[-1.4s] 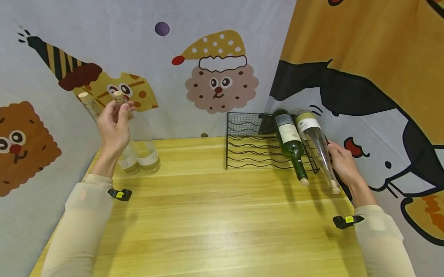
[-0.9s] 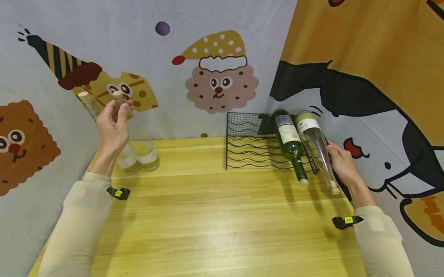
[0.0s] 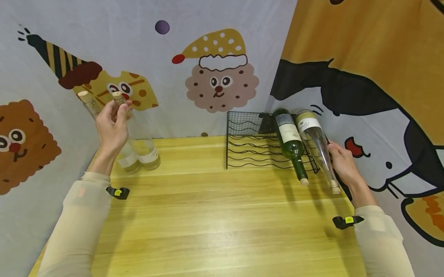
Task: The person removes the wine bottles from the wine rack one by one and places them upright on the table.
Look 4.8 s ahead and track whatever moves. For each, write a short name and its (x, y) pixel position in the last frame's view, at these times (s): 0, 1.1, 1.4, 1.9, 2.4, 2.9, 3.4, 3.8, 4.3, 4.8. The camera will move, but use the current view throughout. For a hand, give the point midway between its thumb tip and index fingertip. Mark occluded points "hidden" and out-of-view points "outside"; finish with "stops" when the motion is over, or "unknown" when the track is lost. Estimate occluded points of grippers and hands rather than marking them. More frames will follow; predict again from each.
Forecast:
left hand: (126, 101) (125, 99) (121, 96) (122, 90) (150, 90) (184, 100) (221, 120) (230, 123) (230, 126) (228, 129)

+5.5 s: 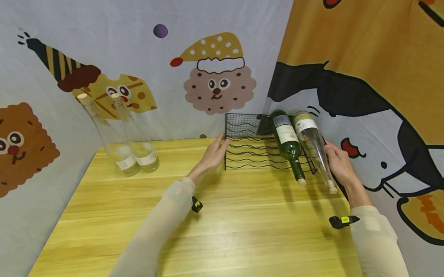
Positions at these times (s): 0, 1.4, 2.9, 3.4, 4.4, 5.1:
right hand: (328, 141) (335, 140) (307, 161) (305, 171) (299, 173) (297, 172)

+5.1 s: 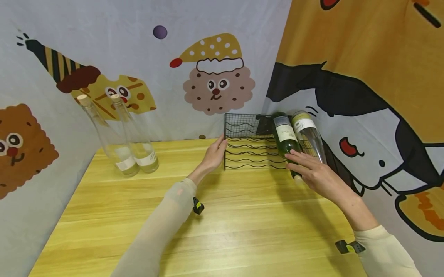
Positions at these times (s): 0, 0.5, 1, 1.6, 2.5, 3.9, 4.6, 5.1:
green wine bottle: (287, 139) (286, 139) (286, 136) (288, 130) (284, 126) (281, 145) (258, 169) (249, 175)
right hand: (296, 171) (293, 168) (296, 156) (293, 137) (290, 127) (297, 150) (267, 159) (254, 161)

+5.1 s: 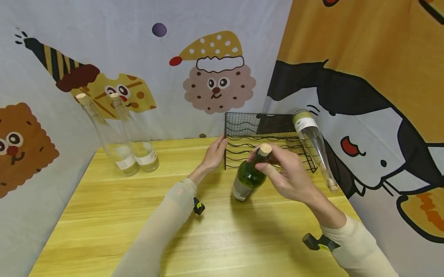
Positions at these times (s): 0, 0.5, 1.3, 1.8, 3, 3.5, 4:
right hand: (254, 161) (253, 160) (252, 157) (253, 157) (256, 154) (259, 151) (275, 144)

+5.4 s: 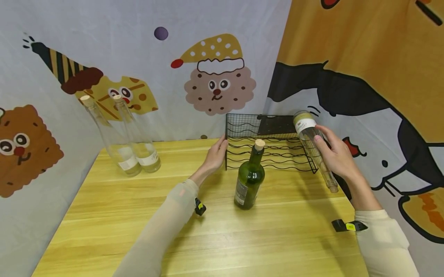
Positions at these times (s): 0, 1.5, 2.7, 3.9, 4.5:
left hand: (226, 136) (226, 136) (227, 136) (221, 128) (241, 136)
right hand: (319, 130) (333, 141) (329, 143) stops

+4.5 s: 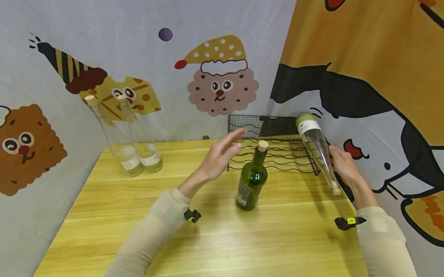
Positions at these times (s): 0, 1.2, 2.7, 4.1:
green wine bottle: (252, 181) (252, 181) (250, 179) (222, 166)
left hand: (244, 137) (265, 152) (264, 153) (229, 135)

